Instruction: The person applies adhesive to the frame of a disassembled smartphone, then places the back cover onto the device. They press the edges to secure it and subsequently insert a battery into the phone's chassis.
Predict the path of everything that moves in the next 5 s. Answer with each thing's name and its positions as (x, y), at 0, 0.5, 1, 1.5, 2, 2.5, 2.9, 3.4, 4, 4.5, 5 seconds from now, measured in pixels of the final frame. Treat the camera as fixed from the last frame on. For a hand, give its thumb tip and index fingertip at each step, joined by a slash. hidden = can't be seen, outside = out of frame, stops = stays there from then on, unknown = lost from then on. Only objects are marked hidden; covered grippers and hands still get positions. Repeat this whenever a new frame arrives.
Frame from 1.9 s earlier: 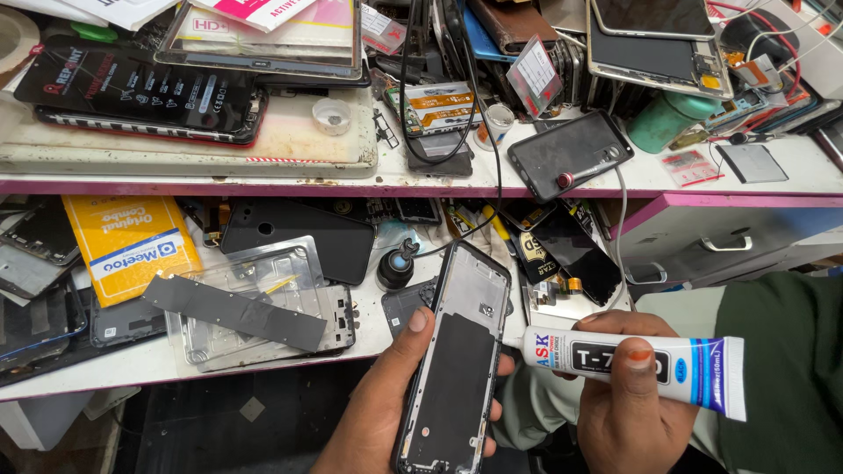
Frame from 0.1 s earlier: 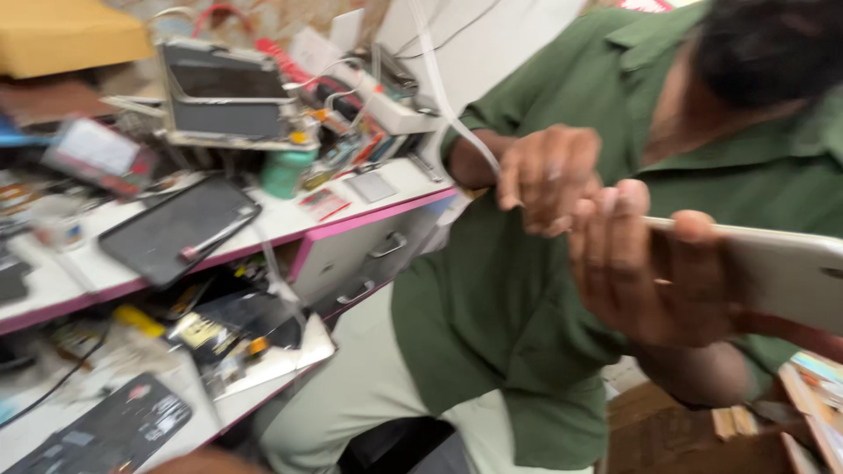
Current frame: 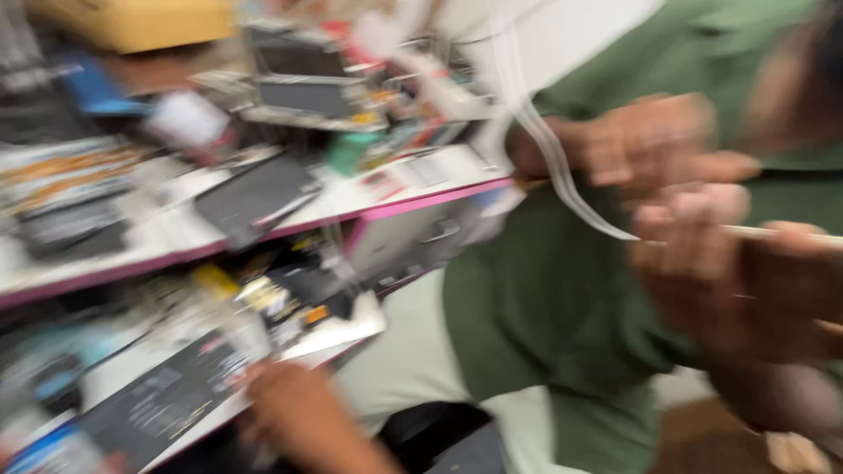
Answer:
white glue tube: hidden outside outside outside outside outside outside outside outside outside (176, 459)
small white glue cap: hidden (292, 330) (293, 350) outside outside outside outside outside (309, 452) outside (237, 457)
left hand: (45, 398)/(200, 337) outside/(50, 404) outside outside outside outside outside outside outside outside outside/(38, 416)
right hand: (454, 303)/(446, 303) (293, 328)/(299, 315) (291, 352)/(301, 346) outside outside (348, 468)/(347, 461) outside outside/(322, 473) (313, 434)/(302, 442) outside/(216, 460) (245, 440)/outside

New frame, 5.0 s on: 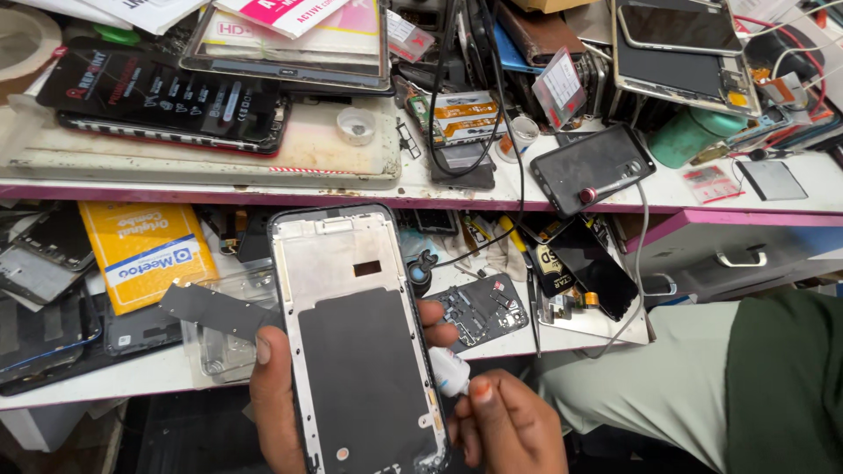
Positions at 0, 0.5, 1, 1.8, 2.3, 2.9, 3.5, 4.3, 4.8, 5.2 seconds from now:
phone chassis frame: (356, 349) (356, 343) (383, 346) (420, 347) (456, 371) (427, 325) (396, 317) (393, 323) (379, 341) (353, 300)
white glue tube: (448, 370) (585, 276) (544, 265) (481, 224) (460, 231) stops
small white glue cap: (469, 388) (633, 320) (596, 301) hidden hidden hidden hidden hidden hidden hidden
phone display panel with ACTIVE film: (593, 267) (593, 267) (593, 267) (593, 267) (593, 267) (593, 267) (593, 267) (566, 248) (544, 258) (533, 349)
left hand: (248, 330)/(399, 298) (259, 312)/(382, 288) (297, 312)/(398, 284) (361, 302)/(459, 309) (418, 320)/(475, 305) (478, 383)/(403, 253) (400, 385)/(364, 263) (385, 385)/(362, 262) (314, 347)/(353, 279) (352, 271)/(389, 279)
right hand: (481, 378)/(463, 409) (647, 312)/(616, 338) (618, 295)/(585, 315) (486, 261)/(470, 264) (517, 313)/(487, 251) (500, 295)/(486, 261) (525, 279)/(524, 243) (572, 246)/(572, 236) (575, 286)/(601, 269) (576, 414)/(561, 349)

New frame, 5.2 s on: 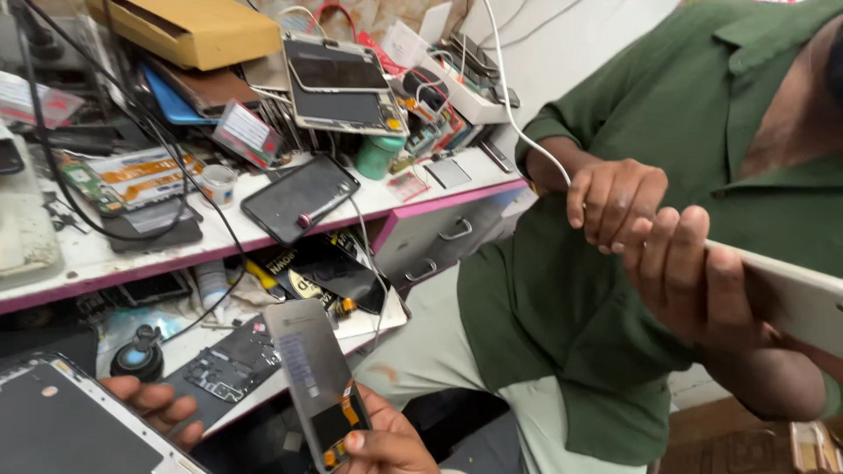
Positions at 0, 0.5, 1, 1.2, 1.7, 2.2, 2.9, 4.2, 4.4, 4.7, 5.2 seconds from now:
phone chassis frame: (79, 428) outside outside outside outside outside outside outside outside outside outside
phone display panel with ACTIVE film: (319, 382) (307, 381) (288, 406) (287, 400) (325, 386) (299, 414) (223, 451) outside outside (347, 411) (329, 430)
left hand: (63, 394)/(137, 378) outside/(81, 393) outside/(107, 399) outside/(103, 402) outside/(128, 397) outside/(98, 400) outside/(166, 398) outside/(212, 403) outside/(209, 403) outside/(197, 402) outside/(193, 409)
right hand: (354, 429)/(336, 371) (362, 415)/(332, 370) (363, 391)/(309, 358) (366, 388)/(305, 367) (342, 433)/(368, 357) outside/(345, 379) outside/(310, 400) outside/(268, 445) outside/(278, 439) (398, 420)/(378, 391) (370, 422)/(348, 388)

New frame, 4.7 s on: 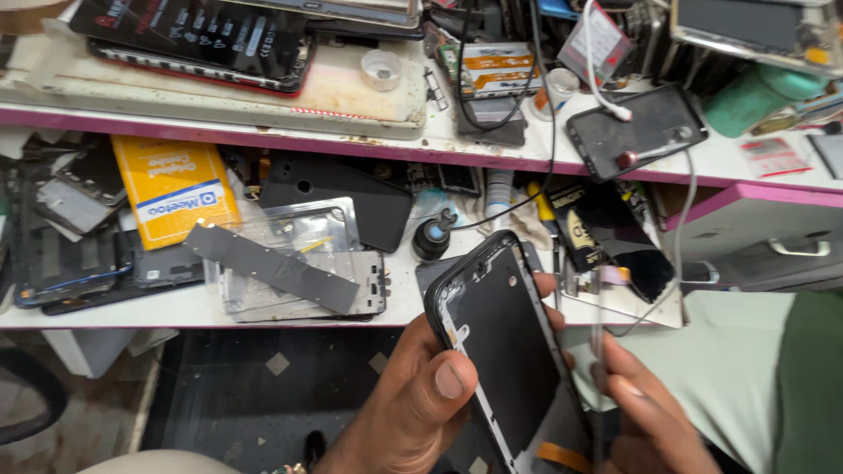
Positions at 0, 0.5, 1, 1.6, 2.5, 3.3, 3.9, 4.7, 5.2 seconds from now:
phone chassis frame: (507, 362) (493, 359) (491, 363) (490, 372) (507, 372) (501, 369) (473, 355) (428, 333) (440, 339)
phone display panel with ACTIVE film: (599, 369) (573, 374) (553, 365) (538, 367) (531, 373) (510, 366) (476, 352) (428, 333) (440, 339)
left hand: (455, 359)/(533, 287) (446, 371)/(529, 291) (473, 420)/(542, 334) (475, 443)/(552, 329) (487, 446)/(546, 322) (438, 319)/(509, 294) (391, 286)/(471, 277) (425, 297)/(437, 245) (441, 314)/(457, 251)
right hand: (642, 410)/(621, 366) (610, 392)/(584, 345) (591, 382)/(576, 342) (563, 404)/(570, 377) (550, 409)/(555, 382) (571, 382)/(584, 342) (522, 443)/(541, 422) (469, 435)/(493, 425) (557, 424)/(571, 385)

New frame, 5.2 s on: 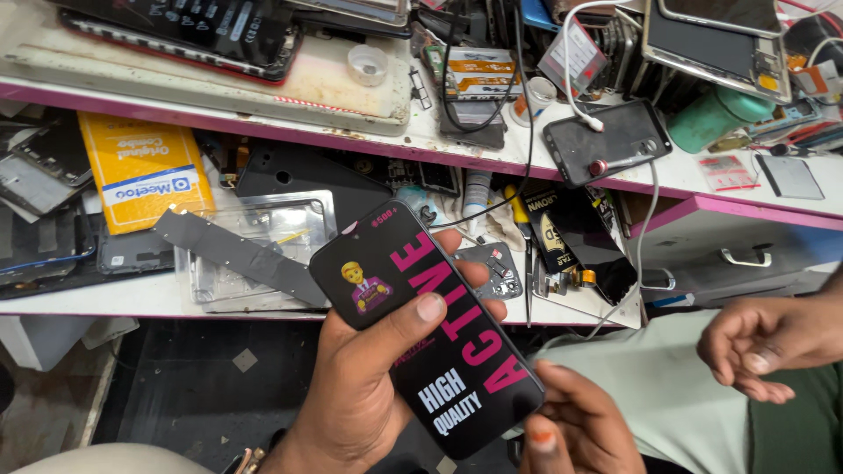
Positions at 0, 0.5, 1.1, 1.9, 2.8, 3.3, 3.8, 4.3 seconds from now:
phone chassis frame: (427, 329) (414, 328) (393, 326) (252, 281) (424, 323) (430, 314) (417, 305) (424, 309)
phone display panel with ACTIVE film: (427, 329) (414, 328) (393, 326) (248, 283) (424, 323) (430, 314) (417, 305) (424, 309)
left hand: (433, 299)/(449, 240) (445, 317)/(457, 252) (427, 313)/(445, 246) (252, 244)/(240, 157) (453, 307)/(455, 247) (449, 294)/(452, 238) (444, 301)/(438, 243) (450, 305)/(448, 247)
right hand: (537, 414)/(551, 377) (515, 410)/(510, 395) (507, 443)/(492, 395) (461, 386)/(457, 381) (516, 386)/(493, 372) (567, 311)/(573, 302) (556, 330)/(564, 308) (672, 345)/(672, 340)

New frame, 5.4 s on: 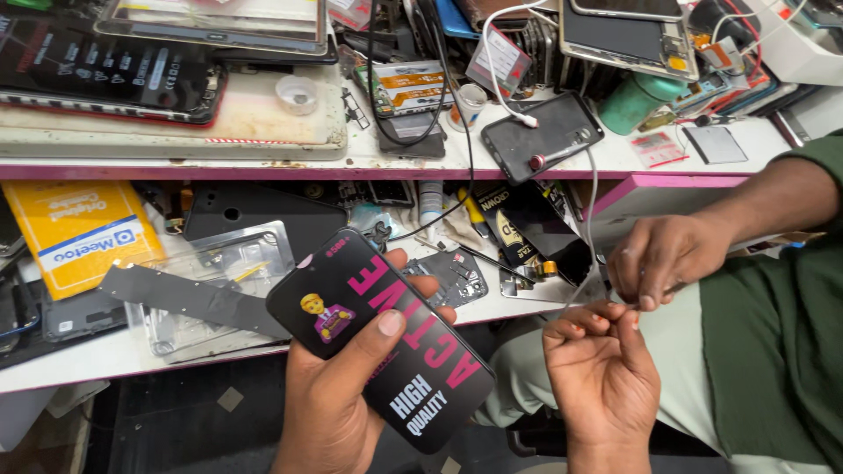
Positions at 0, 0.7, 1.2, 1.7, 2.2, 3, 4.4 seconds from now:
phone chassis frame: (382, 340) (380, 336) (415, 337) (427, 352) (421, 365) (461, 355) (398, 333)
phone display panel with ACTIVE film: (382, 340) (380, 336) (409, 348) (421, 365) (417, 376) (461, 355) (398, 333)
left hand: (393, 316)/(393, 260) (366, 305)/(376, 249) (320, 293)/(326, 218) (355, 318)/(352, 240) (369, 321)/(367, 261) (350, 318)/(373, 269) (335, 305)/(322, 252)
right hand: (639, 314)/(632, 310) (478, 387)/(468, 373) (521, 390)/(508, 373) (520, 397)/(521, 366) (535, 401)/(530, 381) (570, 353)/(554, 342) (484, 368)/(478, 328)

